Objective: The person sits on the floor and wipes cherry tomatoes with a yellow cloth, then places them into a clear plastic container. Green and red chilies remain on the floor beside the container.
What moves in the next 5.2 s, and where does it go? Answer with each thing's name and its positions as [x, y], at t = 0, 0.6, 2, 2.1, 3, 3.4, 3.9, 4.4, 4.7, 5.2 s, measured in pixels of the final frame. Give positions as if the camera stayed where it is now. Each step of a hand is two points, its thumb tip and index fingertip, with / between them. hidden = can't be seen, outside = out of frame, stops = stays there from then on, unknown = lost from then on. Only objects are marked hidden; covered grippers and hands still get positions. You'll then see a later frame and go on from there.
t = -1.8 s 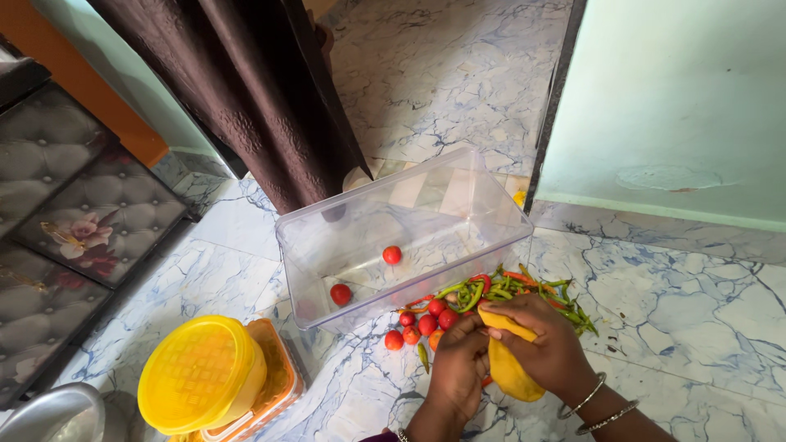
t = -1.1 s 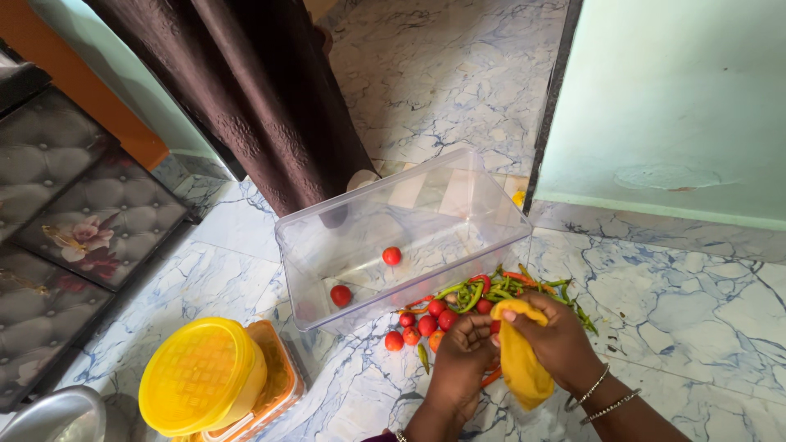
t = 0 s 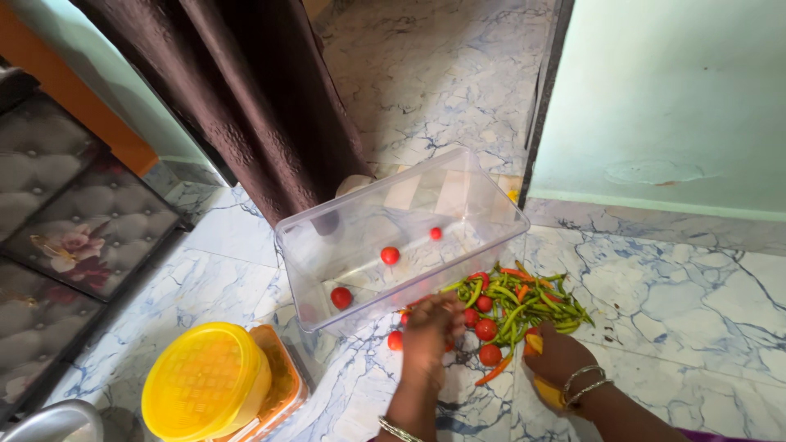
yellow cloth: [543, 374] [538, 321] [525, 355] [536, 347] [513, 336] [540, 342] [535, 357] [526, 339] [506, 349] [517, 351]
yellow-orange tomato: [533, 335] [486, 324] [509, 334] [515, 330] [505, 315] [510, 315] [519, 316] [500, 301] [500, 301] [510, 301]
left hand: [449, 308]/[454, 297] [483, 322]/[489, 308] [507, 346]/[508, 320] [512, 346]/[512, 316] [503, 332]/[492, 312] [524, 345]/[514, 318] [524, 343]/[515, 305] [492, 317]/[492, 299] [496, 317]/[499, 304] [498, 319]/[486, 298]
right hand: [527, 358]/[541, 330] [556, 297]/[543, 287] [519, 308]/[504, 320] [524, 305]/[509, 326] [505, 319]/[504, 313] [521, 301]/[521, 305] [536, 294]/[528, 305] [527, 302]/[509, 294] [507, 321]/[490, 295] [515, 304]/[499, 293]

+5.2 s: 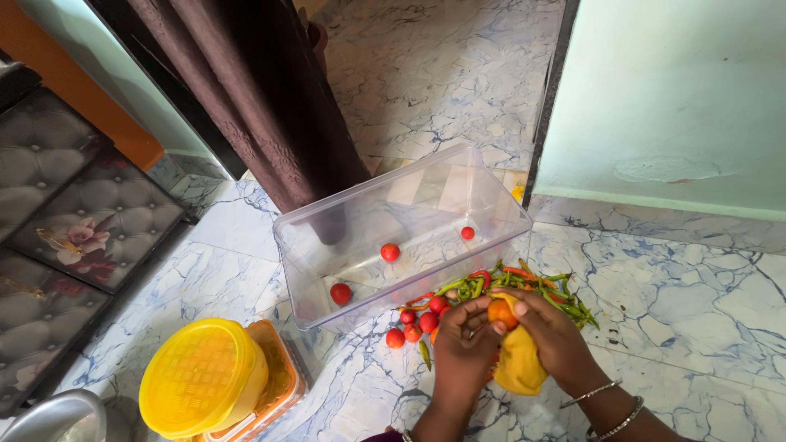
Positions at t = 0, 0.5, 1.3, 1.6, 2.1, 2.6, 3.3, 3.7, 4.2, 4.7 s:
yellow cloth: [518, 356] [516, 343] [543, 368] [542, 383] [522, 350] [523, 326] [542, 311] [503, 301] [533, 333] [491, 336]
yellow-orange tomato: [501, 314] [436, 290] [374, 267] stops
blemished red tomato: hidden hidden [532, 335] [533, 344] [489, 314] [503, 320] [476, 303] [485, 307] [496, 312] [493, 311]
left hand: [499, 323]/[488, 299] [444, 297]/[435, 281] [391, 295]/[374, 280] [420, 303]/[412, 286] [482, 319]/[479, 301] [507, 332]/[498, 315] [476, 314]/[472, 284] [492, 329]/[487, 298] [498, 331]/[484, 296] [484, 321]/[476, 305]
right hand: [517, 307]/[501, 295] [518, 311]/[508, 298] [538, 334]/[536, 326] [539, 349]/[531, 334] [501, 332]/[496, 296] [526, 300]/[518, 292] [536, 294]/[551, 285] [496, 328]/[484, 302] [526, 306]/[536, 298] [493, 329]/[484, 293]

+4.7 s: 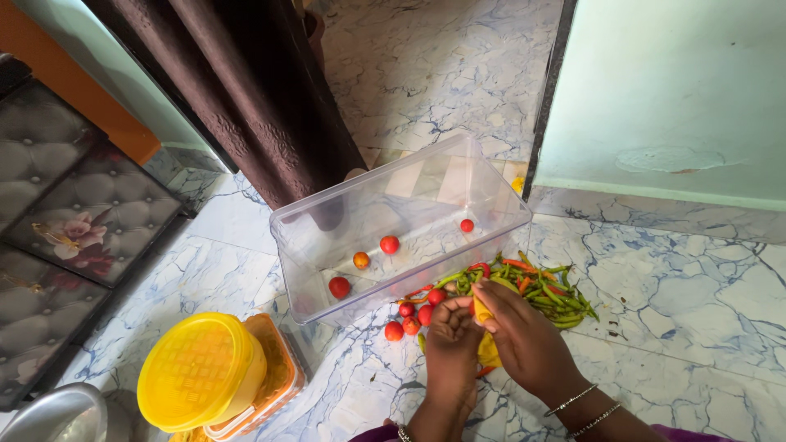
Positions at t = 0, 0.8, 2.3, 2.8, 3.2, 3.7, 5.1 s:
yellow cloth: [486, 331] [503, 340] [522, 324] [520, 324] [513, 330] [574, 311] [503, 346]
blemished red tomato: [490, 306] [485, 304] [491, 305] [490, 306] [490, 303] [615, 259] [615, 259]
left hand: [480, 316]/[472, 300] [494, 326]/[480, 286] [491, 323]/[483, 287] [490, 322]/[483, 291] [490, 319]/[485, 289] [444, 306]/[430, 291] [470, 330]/[464, 323]
right hand: [489, 324]/[479, 288] [500, 314]/[488, 283] [506, 325]/[497, 288] [506, 323]/[496, 291] [498, 333]/[495, 290] [579, 290]/[584, 286] [499, 350]/[497, 312]

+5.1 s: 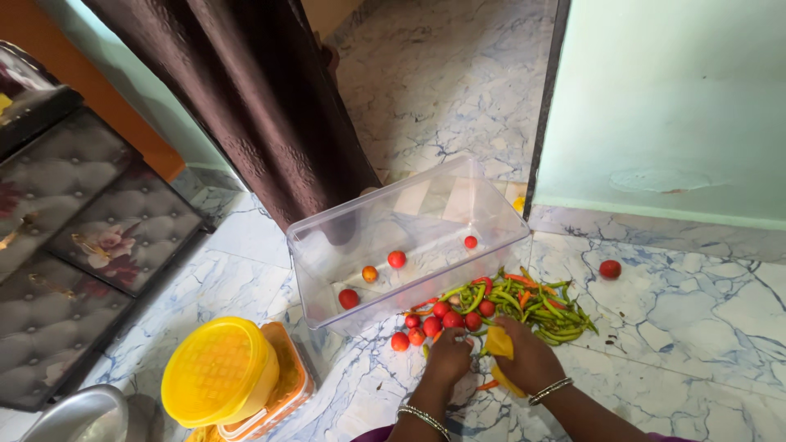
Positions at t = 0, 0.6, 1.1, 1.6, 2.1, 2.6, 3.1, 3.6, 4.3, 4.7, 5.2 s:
yellow cloth: [501, 355] [564, 322] [555, 357] [529, 354] [502, 304] [521, 318] [542, 327] [522, 327] [531, 312] [529, 308] [505, 304]
red tomato: hidden [508, 347] [539, 365] [514, 347] [508, 321] [500, 292] [515, 309] [498, 305] [409, 259] stops
left hand: [470, 339]/[464, 333] [503, 349]/[492, 327] [540, 370]/[532, 344] [520, 354]/[508, 324] [489, 311]/[486, 285] [503, 324]/[495, 289] [518, 339]/[507, 303] [510, 330]/[495, 302] [437, 313]/[438, 305] [445, 365]/[442, 353] [502, 327]/[496, 304]
right hand: [497, 359]/[496, 322] [592, 314]/[572, 291] [542, 333]/[531, 329] [531, 325]/[514, 320] [497, 315]/[499, 294] [510, 321]/[503, 289] [539, 300]/[534, 291] [510, 312]/[502, 299] [529, 294]/[524, 285] [526, 295]/[524, 282] [510, 322]/[501, 303]

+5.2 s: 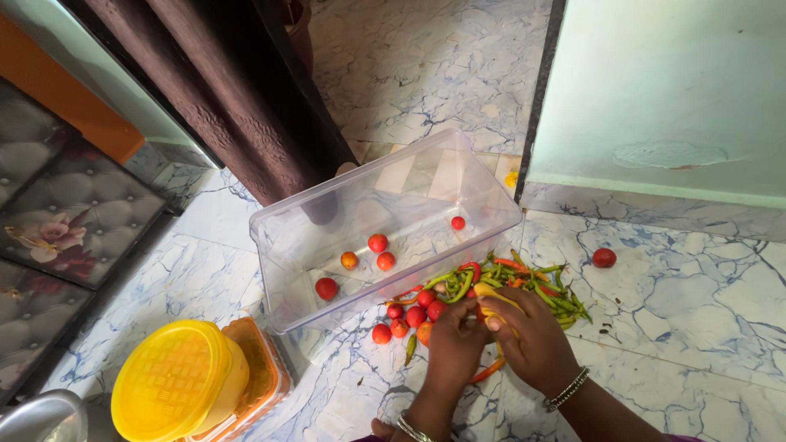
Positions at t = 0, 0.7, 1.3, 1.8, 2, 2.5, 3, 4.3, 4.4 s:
yellow cloth: [494, 303] [497, 302] [498, 302] [527, 320] [545, 303] [514, 321] [526, 282] [507, 324] [485, 332]
red tomato: hidden hidden [490, 304] [506, 313] [512, 313] [500, 336] [472, 311] [499, 355] [480, 362]
left hand: [491, 326]/[485, 300] [495, 314]/[492, 295] [483, 308]/[494, 296] [501, 313]/[506, 296] [501, 313]/[506, 295] [483, 305]/[507, 313] [466, 308]/[476, 290] [453, 309]/[489, 294] [433, 305]/[470, 291]
right hand: [499, 325]/[490, 302] [501, 321]/[493, 294] [505, 315]/[501, 288] [520, 296]/[518, 291] [569, 270]/[545, 266] [497, 320]/[503, 310] [539, 289]/[535, 256] [523, 299]/[513, 291] [473, 339]/[479, 316]

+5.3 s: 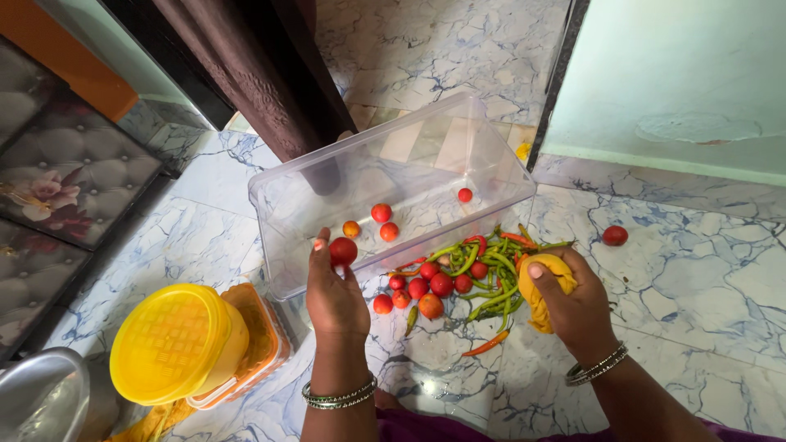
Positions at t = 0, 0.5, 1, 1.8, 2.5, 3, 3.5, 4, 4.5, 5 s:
yellow cloth: [544, 287] [544, 290] [532, 303] [517, 295] [513, 288] [509, 292] [552, 309] [526, 303] [516, 281] [536, 301]
red tomato: [343, 250] [370, 241] stops
orange-red tomato: [430, 306] [436, 307] [456, 323] [503, 292] [488, 277] [512, 285] [535, 292] [514, 296] [505, 296] [527, 307]
left hand: [313, 246]/[324, 227] [436, 311]/[437, 292] [455, 334]/[451, 307] [501, 289]/[499, 276] [471, 276]/[490, 262] [500, 296]/[495, 276] [524, 304]/[522, 277] [521, 312]/[519, 278] [497, 287]/[508, 282] [522, 297]/[532, 290]
right hand: [535, 270]/[536, 263] [537, 269]/[535, 264] [532, 271]/[533, 267] [533, 274]/[517, 262] [508, 305]/[506, 272] [522, 281]/[504, 263] [550, 268]/[516, 265] [542, 279]/[519, 252] [506, 303]/[508, 263] [530, 286]/[527, 287]

